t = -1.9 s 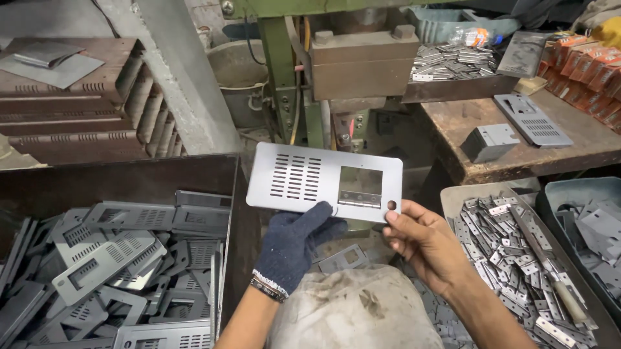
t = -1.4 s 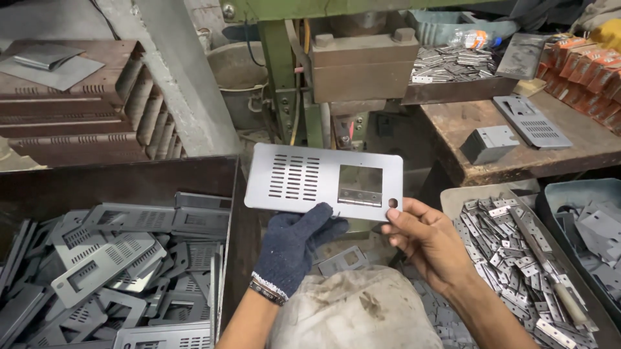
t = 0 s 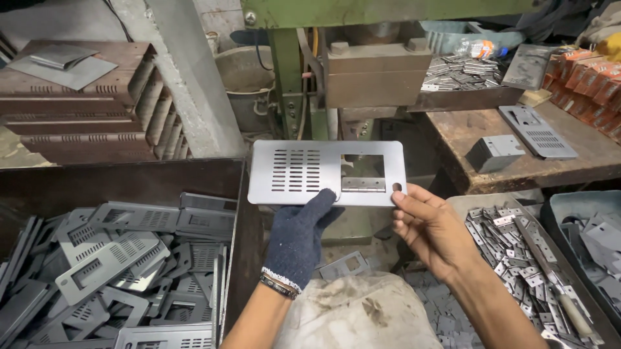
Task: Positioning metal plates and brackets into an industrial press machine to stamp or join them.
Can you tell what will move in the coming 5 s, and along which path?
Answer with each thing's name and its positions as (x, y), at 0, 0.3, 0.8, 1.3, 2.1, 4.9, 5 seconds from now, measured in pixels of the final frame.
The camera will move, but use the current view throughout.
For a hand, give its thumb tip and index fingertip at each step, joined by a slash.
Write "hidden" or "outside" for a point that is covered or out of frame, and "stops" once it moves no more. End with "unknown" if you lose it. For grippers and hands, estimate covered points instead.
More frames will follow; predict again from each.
grey vented metal panel: (327, 174) (324, 164) (326, 127) (320, 127) (336, 126) hidden hidden
small steel hinge: (363, 184) (360, 174) (357, 130) (362, 135) (368, 129) hidden hidden
small square metal cover plate: (503, 145) (503, 145) (503, 145) (503, 145) (503, 145) (488, 140) (463, 146)
left hand: (326, 196)/(322, 183) (324, 185)/(319, 171) (322, 139)/(315, 135) (323, 140)/(320, 136) (300, 136)/(300, 138) unknown
right hand: (399, 195)/(394, 192) (394, 185)/(393, 184) (388, 138)/(390, 139) (387, 138)/(389, 140) (400, 139)/(399, 140) (479, 156)/(515, 142) (460, 169)/(491, 148)

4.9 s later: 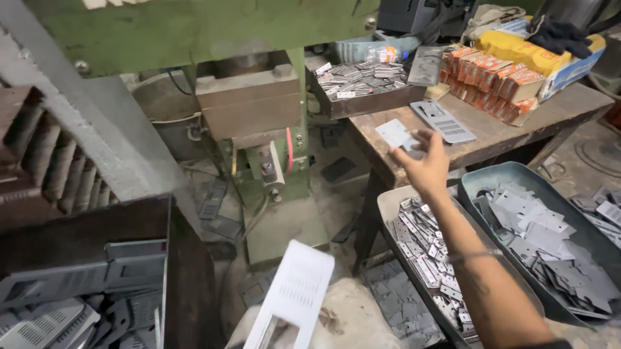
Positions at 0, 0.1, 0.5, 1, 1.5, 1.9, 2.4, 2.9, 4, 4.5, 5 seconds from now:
grey vented metal panel: hidden hidden (311, 198) (325, 202) (319, 206) (319, 202) (320, 200) (317, 199) (308, 189) (286, 165) (277, 161)
small steel hinge: hidden hidden (293, 218) (304, 221) (294, 216) (294, 214) (294, 214) (291, 212) (284, 202) (262, 172) (259, 167)
small square metal cover plate: (396, 134) (372, 145) (313, 221) (325, 227) (312, 226) (312, 224) (313, 224) (310, 222) (303, 212) (285, 178) (280, 169)
right hand: (392, 150)/(420, 132) (376, 165)/(399, 141) (330, 245)/(334, 192) (345, 208)/(346, 201) (336, 215)/(341, 209) (336, 213)/(338, 206) (337, 211)/(340, 203) (335, 210)/(338, 202) (330, 199)/(330, 191) (310, 162)/(314, 159) (303, 149)/(309, 149)

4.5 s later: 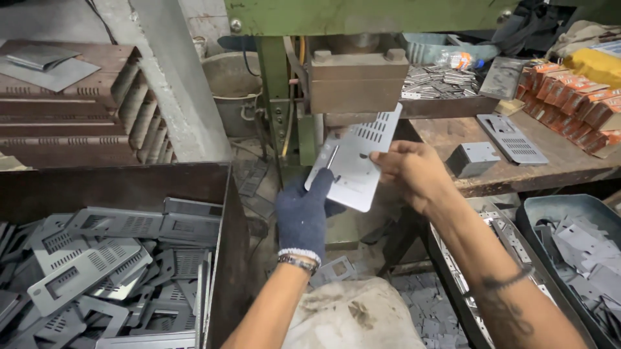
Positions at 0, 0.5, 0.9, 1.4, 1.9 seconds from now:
grey vented metal panel: (355, 155) (342, 148) (342, 147) (341, 145) (346, 136)
small steel hinge: (331, 158) (327, 153) (325, 155) (325, 151) (329, 143)
small square metal cover plate: (354, 167) (350, 158) (348, 158) (350, 154) (353, 146)
left hand: (327, 174)/(333, 175) (324, 163)/(329, 162) (326, 182)/(315, 161) (330, 173)/(317, 153) (333, 166)/(323, 146)
right hand: (376, 157)/(380, 155) (370, 144)/(375, 145) (370, 144)/(375, 145) (372, 133)/(369, 130) (373, 128)/(372, 129)

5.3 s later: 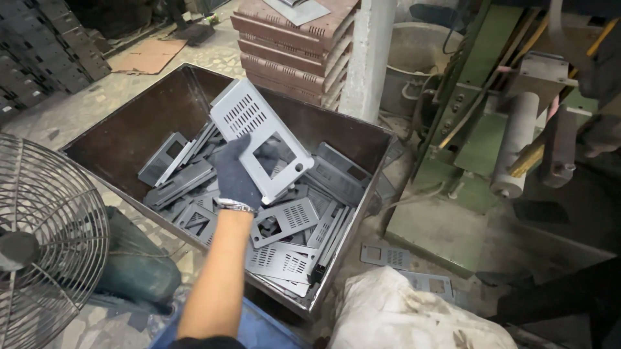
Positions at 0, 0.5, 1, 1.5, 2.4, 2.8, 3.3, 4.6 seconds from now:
grey vented metal panel: (260, 139) (340, 144) (471, 191) (506, 212) (506, 195) (514, 190) (517, 186) (537, 133)
small steel hinge: hidden hidden outside (526, 250) (535, 233) (547, 230) (553, 221) (576, 152)
left hand: (246, 139)/(259, 130) (324, 136)/(359, 140) (462, 211)/(470, 194) (499, 256)/(503, 246) (500, 227)/(503, 210) (497, 211)/(502, 202) (501, 210)/(505, 196) (522, 141)/(515, 137)

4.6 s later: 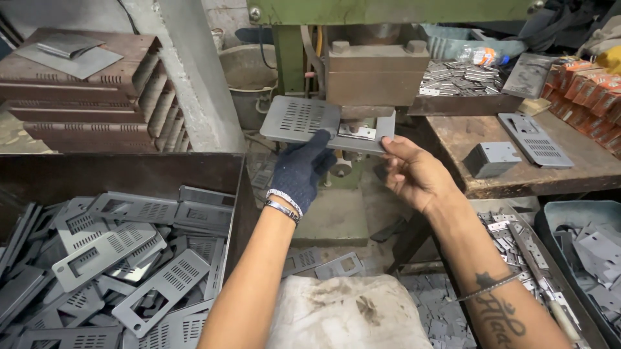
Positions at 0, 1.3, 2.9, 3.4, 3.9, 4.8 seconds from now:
grey vented metal panel: (328, 126) (331, 129) (292, 156) hidden hidden (386, 227)
small steel hinge: (357, 132) (358, 137) hidden hidden hidden (362, 235)
small square metal cover plate: (500, 152) (500, 152) (500, 152) (515, 152) (473, 162) (386, 248)
left hand: (321, 136)/(318, 133) (313, 136)/(314, 135) (276, 171)/(278, 170) unknown
right hand: (387, 141)/(390, 140) (395, 142)/(396, 143) (491, 168)/(520, 167) (491, 165)/(528, 158) (460, 188)/(495, 154) (403, 241)/(408, 230)

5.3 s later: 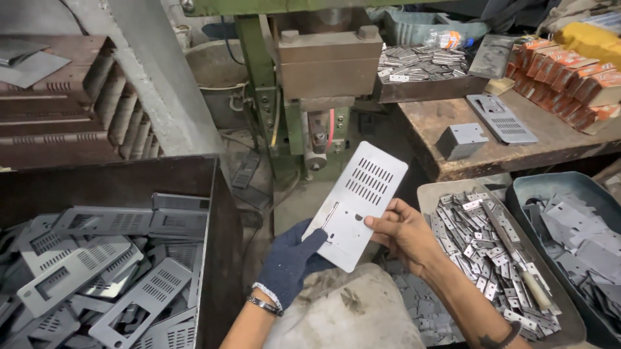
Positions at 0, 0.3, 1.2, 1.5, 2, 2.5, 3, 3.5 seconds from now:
grey vented metal panel: (355, 206) (355, 202) (358, 186) (355, 143) (329, 132) (325, 136) (330, 131) (330, 132)
small steel hinge: (330, 215) (330, 213) (332, 198) (328, 150) (310, 133) (307, 139) (311, 135) (311, 134)
small square metal cover plate: (349, 226) (349, 224) (353, 207) (352, 160) (336, 138) stops
left hand: (321, 233)/(327, 222) (320, 231)/(327, 220) (325, 218)/(331, 207) (327, 174)/(334, 168) (311, 149)/(316, 143) (316, 161)/(309, 143) (318, 156)/(302, 133) (318, 155)/(304, 133)
right hand: (369, 219)/(375, 208) (371, 217)/(375, 206) (375, 199)/(379, 185) (378, 148)/(375, 135) (350, 121)/(354, 118) (348, 122)/(353, 114) (353, 110)/(356, 106) (355, 112)/(355, 109)

